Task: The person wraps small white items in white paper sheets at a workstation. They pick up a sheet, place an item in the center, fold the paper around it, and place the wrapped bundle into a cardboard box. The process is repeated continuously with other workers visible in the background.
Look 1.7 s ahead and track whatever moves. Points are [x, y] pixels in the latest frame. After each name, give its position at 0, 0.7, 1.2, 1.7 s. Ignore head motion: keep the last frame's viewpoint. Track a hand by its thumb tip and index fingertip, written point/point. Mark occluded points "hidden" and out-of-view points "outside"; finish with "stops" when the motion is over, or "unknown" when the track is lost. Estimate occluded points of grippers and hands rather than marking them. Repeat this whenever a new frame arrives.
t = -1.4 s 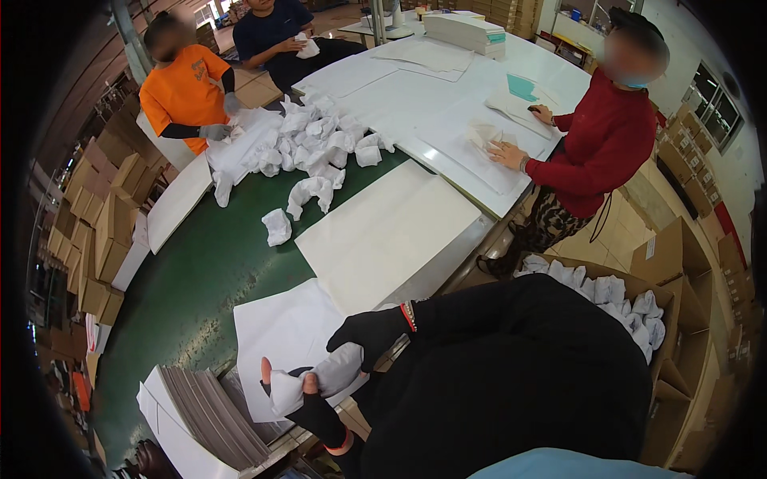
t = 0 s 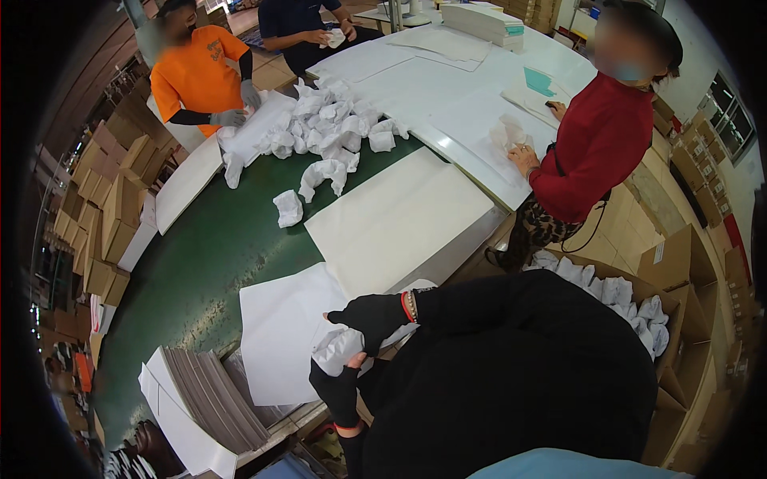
white paper-wrapped bundle: [348, 342] [347, 348] [355, 363] [324, 337]
left hand: [359, 356]/[331, 342] [342, 359]/[321, 348] [325, 374]/[321, 349] [327, 349]/[314, 344]
right hand: [374, 359]/[331, 315] [384, 356]/[373, 323] [395, 360]/[376, 357] [333, 305]/[323, 300]

